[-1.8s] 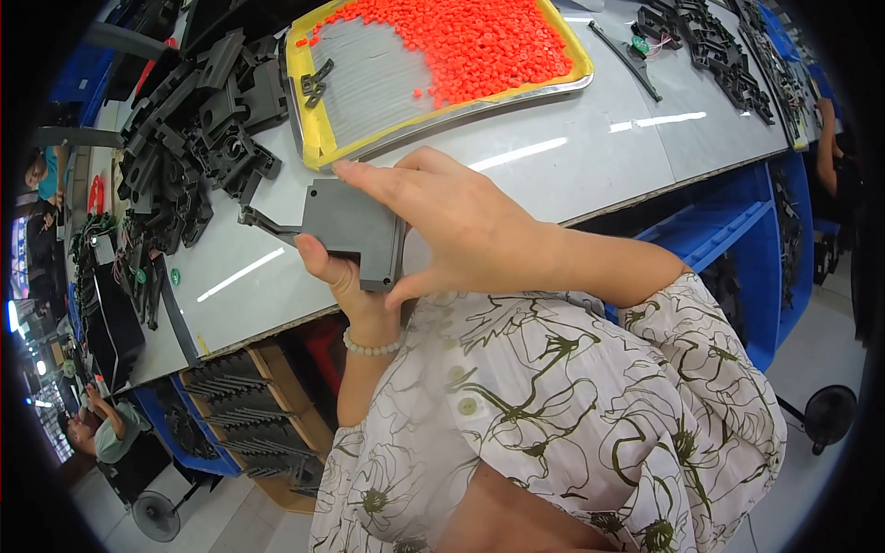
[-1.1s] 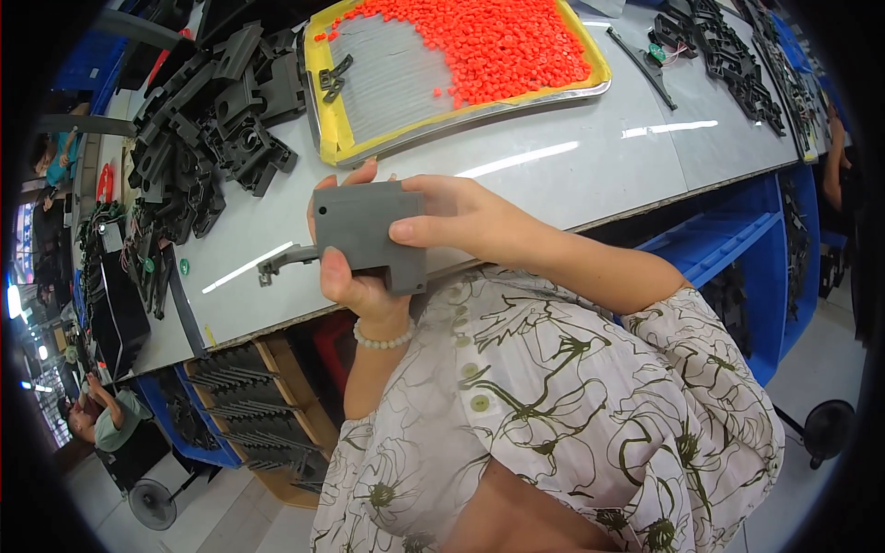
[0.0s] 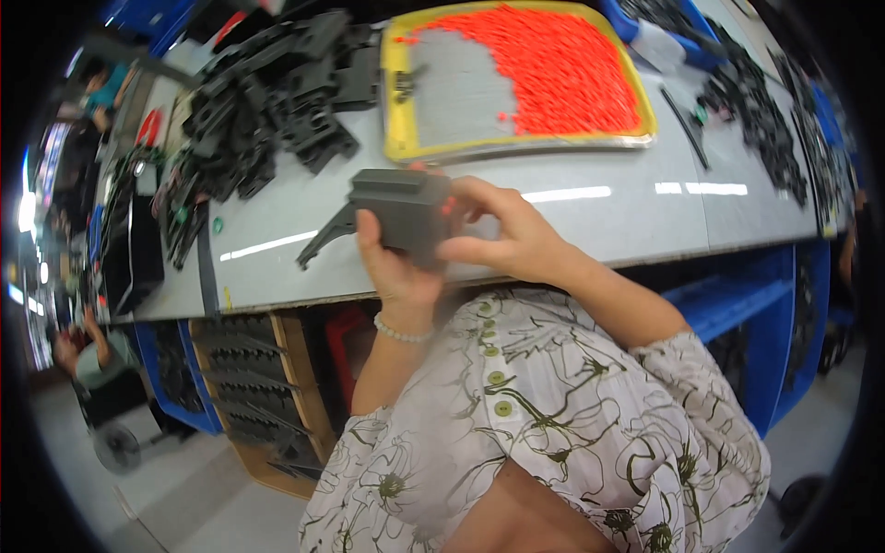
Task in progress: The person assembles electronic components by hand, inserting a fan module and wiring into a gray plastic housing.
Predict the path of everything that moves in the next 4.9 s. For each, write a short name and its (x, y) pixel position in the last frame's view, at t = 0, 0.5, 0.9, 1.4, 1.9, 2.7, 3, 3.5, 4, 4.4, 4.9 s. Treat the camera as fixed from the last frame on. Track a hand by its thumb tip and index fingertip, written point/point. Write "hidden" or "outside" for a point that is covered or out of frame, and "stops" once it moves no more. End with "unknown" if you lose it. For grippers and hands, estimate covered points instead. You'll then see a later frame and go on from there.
assembled gray housing with long arm: (401, 214) (405, 260) (323, 350) (283, 483) (279, 438) (283, 445) (282, 441) (271, 442) (270, 433) stops
left hand: (355, 209)/(405, 169) (360, 256)/(407, 219) (284, 354)/(306, 314) (276, 481)/(273, 483) (277, 440)/(269, 435) (287, 446)/(277, 444) (288, 442)/(276, 442) (277, 444)/(269, 442) (278, 439)/(266, 433) (272, 440)/(262, 435) (271, 441)/(257, 432)
right hand: (449, 254)/(444, 197) (447, 267)/(440, 229) (392, 313)/(375, 286) (412, 258)/(402, 244) (420, 243)/(414, 228) (276, 429)/(260, 431) (277, 455)/(257, 452) (305, 466)/(284, 464) (302, 467)/(284, 469) (307, 466)/(287, 472) (307, 461)/(292, 459)

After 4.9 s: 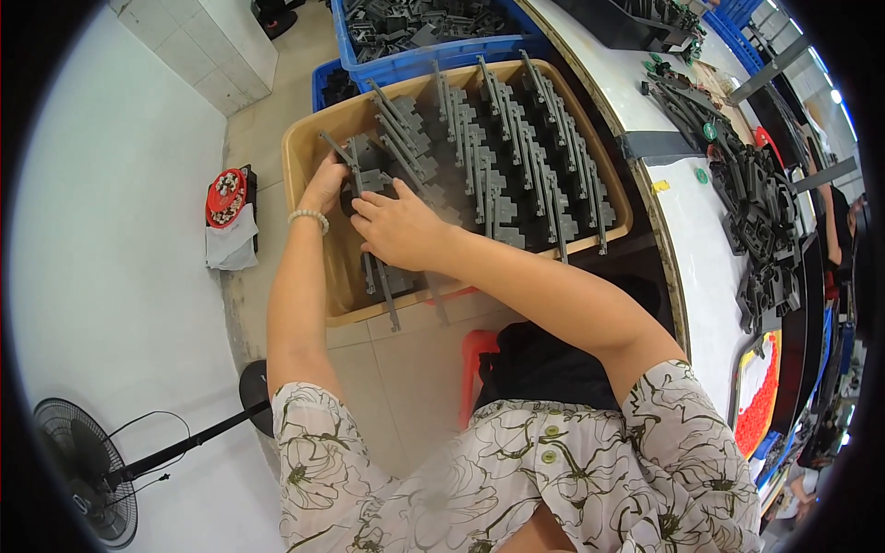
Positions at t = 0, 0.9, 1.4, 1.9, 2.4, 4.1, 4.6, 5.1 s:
assembled gray housing with long arm: (355, 155) (361, 164) (363, 172) (365, 174) (357, 176) (353, 184) (348, 185) (360, 180)
left hand: (351, 165)/(357, 141) (353, 176)/(356, 152) (363, 147)/(364, 154) (349, 150)/(367, 156) (350, 170)/(356, 168) (332, 164)/(353, 168) (333, 167)/(346, 167) (348, 170)/(347, 165)
right hand: (370, 248)/(360, 219) (388, 236)/(372, 212) (362, 244)/(353, 211) (396, 222)/(382, 190) (614, 276)/(616, 244) (564, 308)/(562, 279) unknown

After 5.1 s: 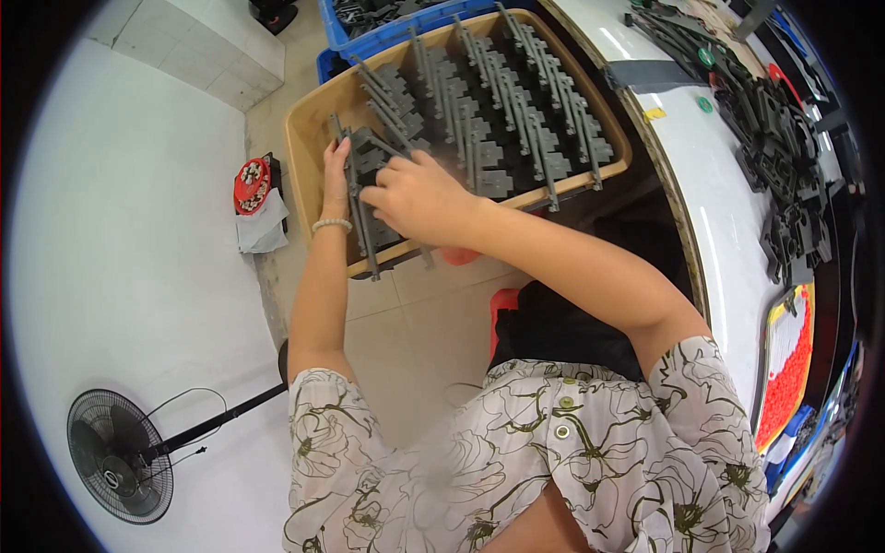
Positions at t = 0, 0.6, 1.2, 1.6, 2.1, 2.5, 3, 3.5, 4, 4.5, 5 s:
assembled gray housing with long arm: (359, 149) (367, 151) (379, 158) (364, 161) hidden hidden hidden hidden hidden hidden hidden
gray housing shell with round hole: (777, 252) (777, 252) (777, 252) (777, 252) (777, 252) (777, 252) (762, 260) (760, 326) (778, 321) (774, 345) (776, 377)
long gray arm with wires and green board: hidden hidden hidden hidden (747, 473) (747, 473) (747, 473) (745, 474) (752, 492) (764, 530) (773, 433)
left hand: (341, 141)/(343, 137) (350, 141)/(348, 139) (353, 138)/(367, 139) (314, 147)/(331, 142) (497, 42)/(495, 25) (728, 168)/(741, 150) (724, 243)/(725, 230) (714, 313)/(748, 287) (754, 319)/(759, 294) (784, 309)/(777, 335) (780, 368)/(780, 354)
right hand: (386, 218)/(379, 204) (376, 190)/(371, 182) (443, 256)/(426, 240) (642, 305)/(639, 290) (734, 381)/(744, 372) (731, 433)/(742, 427) (746, 493)/(751, 490) (743, 481)/(747, 480) (731, 511)/(741, 505) outside/(756, 547) (764, 436)/(773, 430)

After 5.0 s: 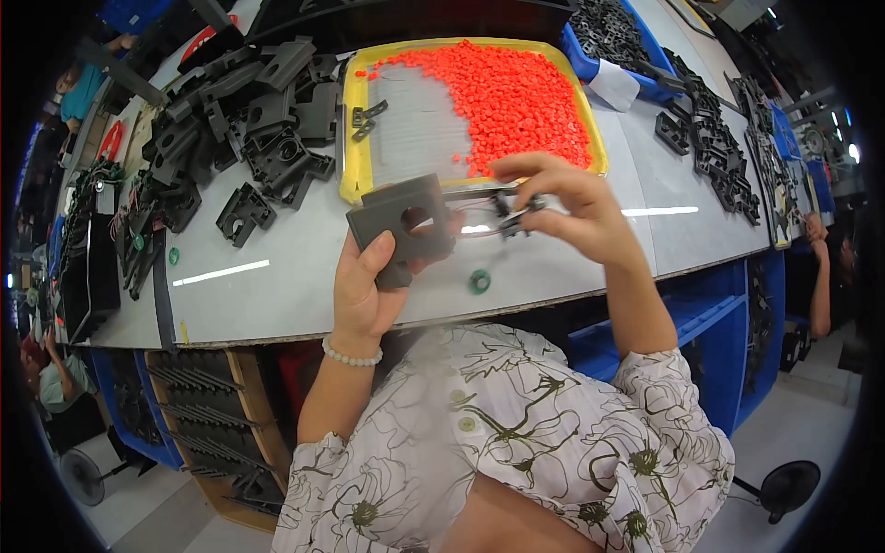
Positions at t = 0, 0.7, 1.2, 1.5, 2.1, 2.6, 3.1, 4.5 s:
gray housing shell with round hole: (402, 228) (434, 237) (439, 260) (446, 265) (459, 270) (389, 272) (344, 281) (349, 279)
long gray arm with wires and green board: (514, 214) (480, 229) (474, 209) (466, 217) (461, 207) (388, 241) (325, 258) (325, 244)
small dark button holder plate: (376, 109) (376, 109) (376, 109) (376, 109) (376, 109) (376, 109) (380, 109) (411, 140)
left hand: (382, 230)/(394, 187) (460, 271)/(423, 187) (462, 274)/(440, 210) (472, 279)/(454, 226) (473, 271)/(462, 226) (415, 289)/(397, 220) (356, 292)/(351, 235) (351, 278)/(364, 242)
right hand: (525, 217)/(519, 198) (461, 220)/(452, 203) (463, 225)/(459, 198) (463, 234)/(460, 206) (454, 224)/(447, 189) (440, 156)/(432, 151) (392, 116)/(390, 105) (421, 140)/(423, 134)

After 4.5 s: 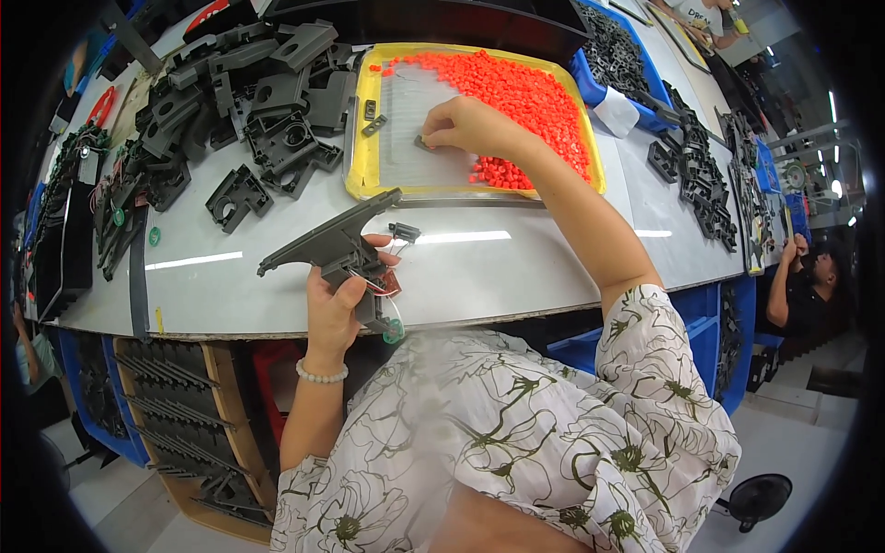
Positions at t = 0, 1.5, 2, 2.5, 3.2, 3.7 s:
gray housing shell with round hole: (359, 276) (360, 270) (373, 265) (331, 259) (366, 259) (347, 243)
long gray arm with wires and green board: (330, 238) (341, 236) (357, 218) (309, 222) (399, 288) (330, 251)
small dark button holder plate: (422, 142) (425, 145) (421, 143) (458, 180) hidden hidden
small red button: hidden (434, 146) hidden hidden (420, 257) (404, 247)
left hand: (359, 276)/(369, 240) (370, 277)/(372, 234) (385, 262)/(374, 224) (341, 279)/(334, 195) (417, 305)/(362, 196) (371, 306)/(341, 178)
right hand: (431, 143)/(432, 138) (442, 154)/(434, 138) (447, 146)/(436, 137) (480, 189)/(464, 172) (452, 269)/(436, 255) (438, 261)/(424, 249)

